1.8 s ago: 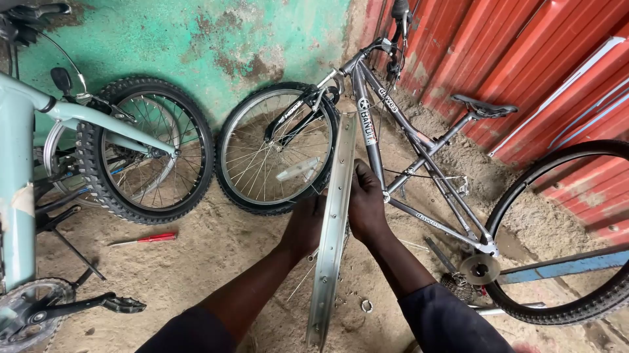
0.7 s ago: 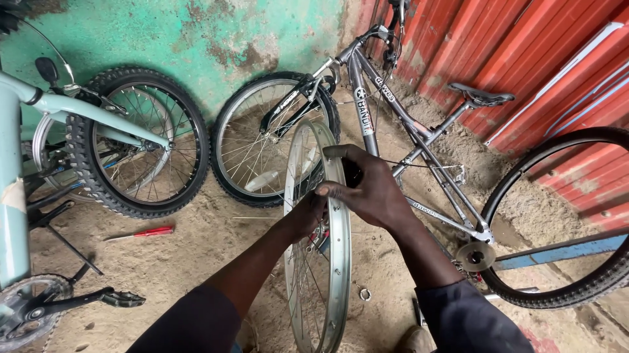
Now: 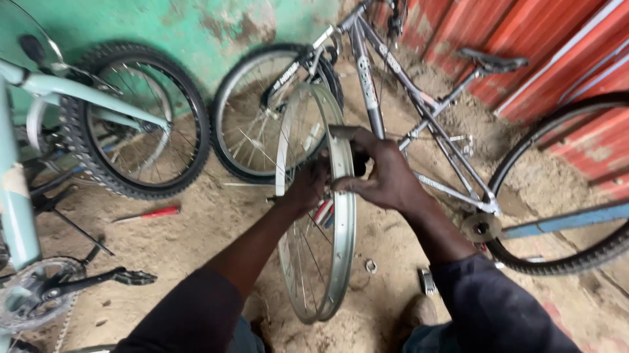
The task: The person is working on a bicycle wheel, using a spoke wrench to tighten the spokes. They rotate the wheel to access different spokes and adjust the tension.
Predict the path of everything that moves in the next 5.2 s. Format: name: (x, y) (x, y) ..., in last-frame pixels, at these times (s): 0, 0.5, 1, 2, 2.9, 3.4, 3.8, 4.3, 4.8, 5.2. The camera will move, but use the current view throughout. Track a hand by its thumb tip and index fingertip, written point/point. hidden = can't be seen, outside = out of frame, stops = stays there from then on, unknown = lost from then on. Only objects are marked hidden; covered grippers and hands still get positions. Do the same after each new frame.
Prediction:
silver spoked bicycle wheel without tire: (316, 203) (314, 196) (296, 175) (296, 209) (313, 232) (310, 232) (306, 236) (306, 239) (306, 243) (298, 248)
left hand: (324, 165)/(331, 170) (314, 156)/(326, 179) (292, 135)/(301, 160) (290, 167)/(300, 182) (334, 182)/(331, 217) (340, 180)/(330, 216) (341, 185)/(330, 218) (343, 185)/(332, 218) (343, 192)/(332, 221) (336, 197)/(327, 227)
right hand: (324, 194)/(334, 141) (426, 150)/(414, 155) (341, 248)/(340, 243) (346, 269)/(345, 266) (390, 148)/(388, 145) (362, 140)/(361, 137) (352, 147)/(353, 140) (353, 151)/(353, 145) (358, 160)/(357, 155) (347, 169)/(351, 167)

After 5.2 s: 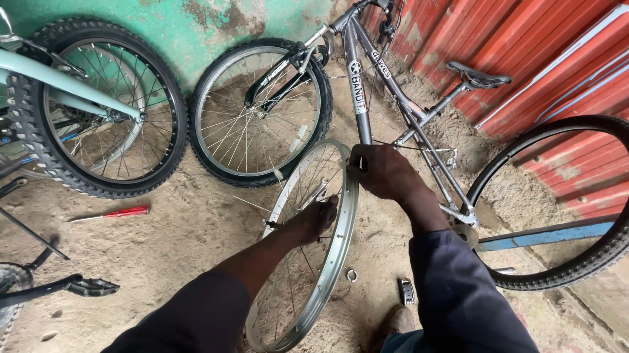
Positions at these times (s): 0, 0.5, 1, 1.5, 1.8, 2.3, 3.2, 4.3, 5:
silver spoked bicycle wheel without tire: (302, 245) (303, 242) (310, 239) (314, 237) (315, 237) (317, 237) (314, 241) (308, 238) (320, 247)
left hand: (337, 196)/(327, 225) (336, 194)/(327, 223) (338, 190)/(327, 220) (343, 190)/(333, 222) (343, 190)/(334, 221) (343, 193)/(335, 226) (345, 192)/(333, 226) (339, 206)/(329, 225) (334, 213)/(335, 235)
right hand: (352, 170)/(355, 169) (355, 168)/(356, 165) (363, 148)/(361, 149) (359, 147)/(357, 144) (359, 147)/(356, 145) (364, 148)/(361, 147) (367, 164)/(364, 161) (355, 165)/(355, 163) (344, 184)/(342, 182)

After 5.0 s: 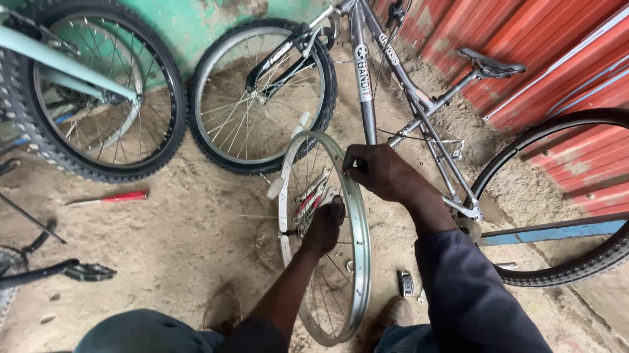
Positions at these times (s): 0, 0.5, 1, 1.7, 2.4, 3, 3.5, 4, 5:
silver spoked bicycle wheel without tire: (323, 237) (325, 240) (325, 241) (330, 249) (328, 244) (324, 249) (325, 249) (324, 246) (332, 244)
left hand: (338, 202)/(338, 225) (344, 210)/(339, 226) (341, 205)/(338, 227) (343, 208)/(344, 229) (332, 202)/(333, 208) (327, 191)/(327, 211) (327, 190)/(327, 206) (326, 188)/(332, 195) (351, 197)/(354, 203)
right hand: (351, 173)/(348, 172) (352, 175)/(351, 172) (350, 178)/(349, 171) (351, 176)/(353, 173) (365, 162)/(356, 157) (363, 166)/(353, 162) (343, 189)/(338, 185) (333, 189)/(335, 181) (369, 164)/(362, 159)

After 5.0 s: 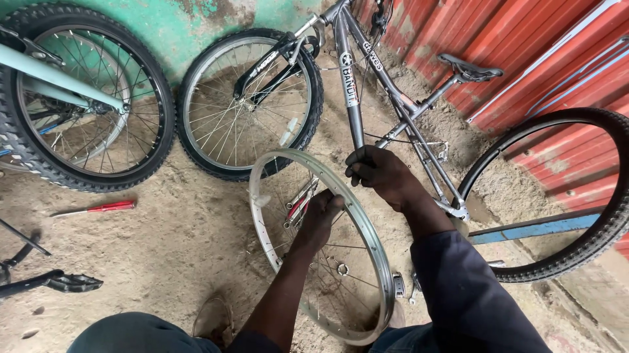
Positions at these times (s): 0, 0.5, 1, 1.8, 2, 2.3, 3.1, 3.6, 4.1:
left hand: (340, 200)/(343, 206) (348, 202)/(342, 206) (353, 200)/(348, 199) (349, 203)/(347, 199) stops
right hand: (356, 167)/(349, 162) (346, 171)/(344, 166) (339, 187)/(336, 181) (338, 190)/(332, 187) stops

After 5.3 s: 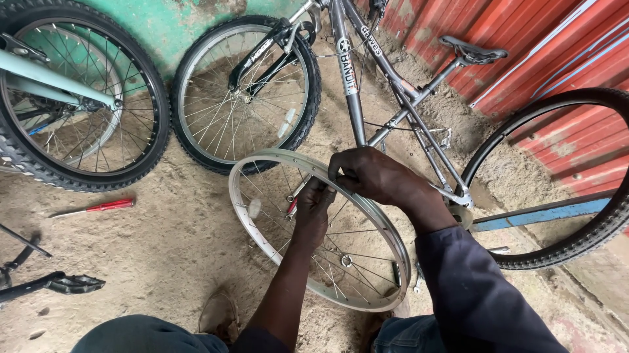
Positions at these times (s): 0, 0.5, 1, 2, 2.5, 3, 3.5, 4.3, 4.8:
silver spoked bicycle wheel without tire: (318, 230) (320, 233) (320, 232) (324, 227) (330, 221) (331, 220) (344, 217) stops
left hand: (335, 184)/(338, 179) (317, 173)/(332, 183) (322, 165)/(338, 182) (322, 165)/(338, 183) (344, 181)/(350, 178) (345, 185)/(351, 181) (372, 178)/(378, 177) (368, 180)/(376, 175) (366, 181)/(375, 175)
right hand: (337, 179)/(332, 175) (336, 180)/(330, 179) (342, 179)/(339, 175) (342, 179)/(341, 175) (351, 174)/(349, 173) (356, 174)/(356, 172) (382, 172)/(375, 169) (377, 169)/(371, 165) (378, 172)/(368, 167)

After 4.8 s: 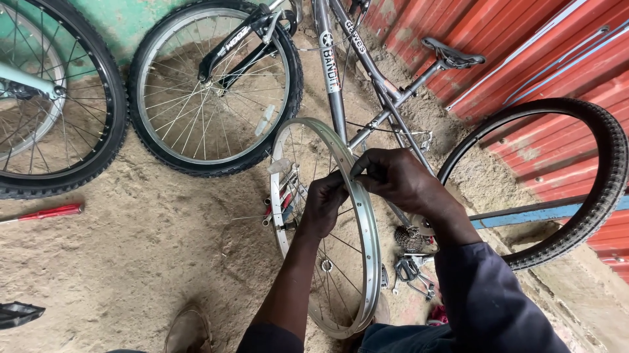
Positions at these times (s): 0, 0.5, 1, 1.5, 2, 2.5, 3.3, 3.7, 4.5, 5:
silver spoked bicycle wheel without tire: (325, 227) (326, 227) (327, 228) (327, 228) (327, 229) (328, 228) (327, 227) (327, 229) (330, 224) (355, 212)
left hand: (348, 187)/(357, 182) (349, 187)/(357, 188) (349, 188)/(358, 187) (350, 188)/(357, 187) (350, 189)/(358, 189) (354, 189)/(352, 181) (344, 181)/(348, 184) (343, 185)/(346, 186) (342, 184)/(342, 179) (366, 174)/(365, 160)
right hand: (362, 181)/(352, 177) (363, 183)/(354, 177) (360, 180)/(353, 177) (362, 182)/(353, 178) (359, 179)/(351, 176) (357, 179)/(349, 172) (359, 179)/(351, 177) (355, 177)/(346, 172) (373, 139)/(374, 147) (371, 114)/(360, 131)

